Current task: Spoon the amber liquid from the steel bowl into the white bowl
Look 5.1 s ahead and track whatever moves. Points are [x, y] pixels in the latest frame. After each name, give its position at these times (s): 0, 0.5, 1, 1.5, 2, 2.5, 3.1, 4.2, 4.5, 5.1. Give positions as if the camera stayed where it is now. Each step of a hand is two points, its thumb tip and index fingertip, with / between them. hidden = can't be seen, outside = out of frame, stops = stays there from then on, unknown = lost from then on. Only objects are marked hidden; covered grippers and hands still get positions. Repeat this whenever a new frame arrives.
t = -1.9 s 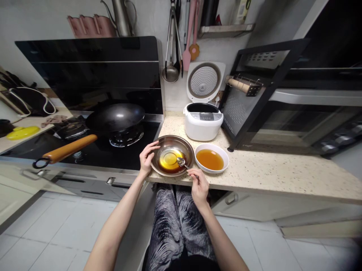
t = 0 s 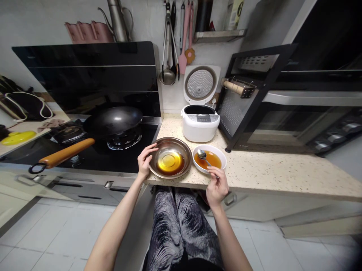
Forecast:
metal spoon: [207, 161] [204, 162] [205, 163] [205, 164] [205, 164] [210, 169] [183, 168] [182, 166] [187, 164] [193, 162]
right hand: [213, 174]/[208, 172] [205, 178]/[197, 174] [206, 179]/[198, 175] [206, 179]/[198, 175] [207, 179]/[199, 174] [216, 179]/[211, 177] [193, 175]/[188, 176] [195, 174]/[190, 177] [200, 172]/[195, 173] [206, 168]/[201, 169]

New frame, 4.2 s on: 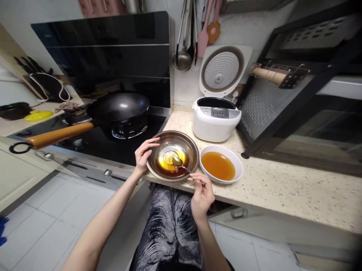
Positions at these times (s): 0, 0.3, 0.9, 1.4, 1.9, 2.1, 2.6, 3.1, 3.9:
metal spoon: [184, 167] [191, 166] [198, 165] [215, 165] [215, 168] [214, 167] [216, 167] [187, 169] [185, 169]
right hand: [199, 179]/[192, 182] [205, 178]/[199, 179] [214, 176]/[208, 175] [233, 176]/[226, 174] [219, 185]/[213, 182] [214, 187]/[206, 182] [221, 188]/[215, 185] [197, 181]/[191, 182] [196, 177]/[191, 177]

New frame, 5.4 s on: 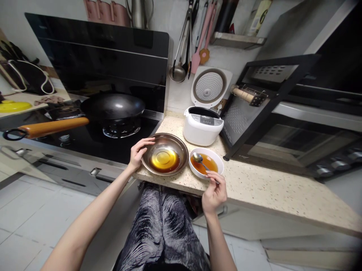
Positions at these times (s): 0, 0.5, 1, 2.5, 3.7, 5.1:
metal spoon: [204, 166] [202, 165] [195, 167] [175, 166] [204, 162] [188, 165]
right hand: [213, 178]/[208, 177] [201, 183]/[194, 179] [207, 183]/[202, 181] [189, 173]/[184, 174] [219, 173]/[214, 172] [201, 177]/[196, 177]

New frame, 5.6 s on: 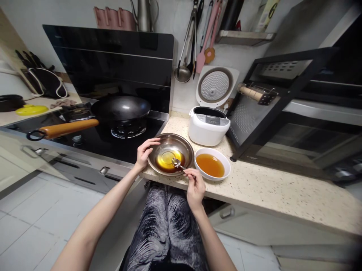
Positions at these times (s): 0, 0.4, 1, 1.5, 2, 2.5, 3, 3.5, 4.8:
metal spoon: [182, 167] [180, 167] [189, 165] [209, 165] [210, 168] [209, 168] [200, 165] [184, 167] [192, 163]
right hand: [190, 174]/[185, 175] [191, 174]/[186, 174] [202, 173]/[197, 174] [223, 177]/[218, 176] [214, 184]/[209, 180] [207, 185]/[202, 180] [212, 180]/[207, 178] [191, 175]/[186, 175] [207, 172]/[202, 172]

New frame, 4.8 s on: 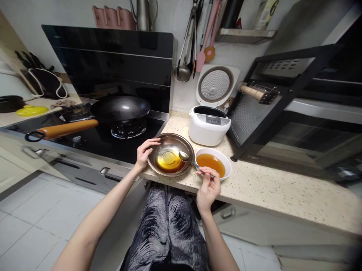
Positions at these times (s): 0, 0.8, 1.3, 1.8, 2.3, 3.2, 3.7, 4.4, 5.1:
metal spoon: [192, 163] [211, 166] [208, 165] [197, 166] [183, 167] [182, 167] [192, 164] [210, 165] [208, 167]
right hand: [208, 172]/[202, 172] [218, 179]/[213, 177] [205, 183]/[198, 180] [207, 181]/[202, 180] [191, 176]/[186, 177] [197, 174]/[192, 175] [208, 172]/[202, 173] [227, 176]/[222, 175] [213, 183]/[208, 180]

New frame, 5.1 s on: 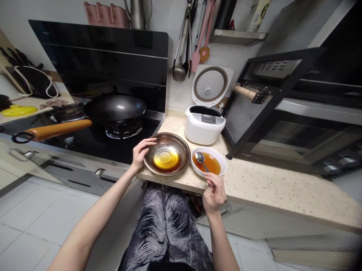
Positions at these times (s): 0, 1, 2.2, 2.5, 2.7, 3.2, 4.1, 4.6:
metal spoon: [204, 166] [181, 167] [178, 166] [186, 164] [195, 162] [208, 165] [206, 167] [183, 166]
right hand: [209, 181]/[204, 178] [190, 177]/[185, 177] [192, 172]/[188, 173] [202, 172]/[197, 173] [212, 172]/[207, 172] [219, 178]/[215, 177] [210, 182]/[206, 178] [193, 177]/[187, 177]

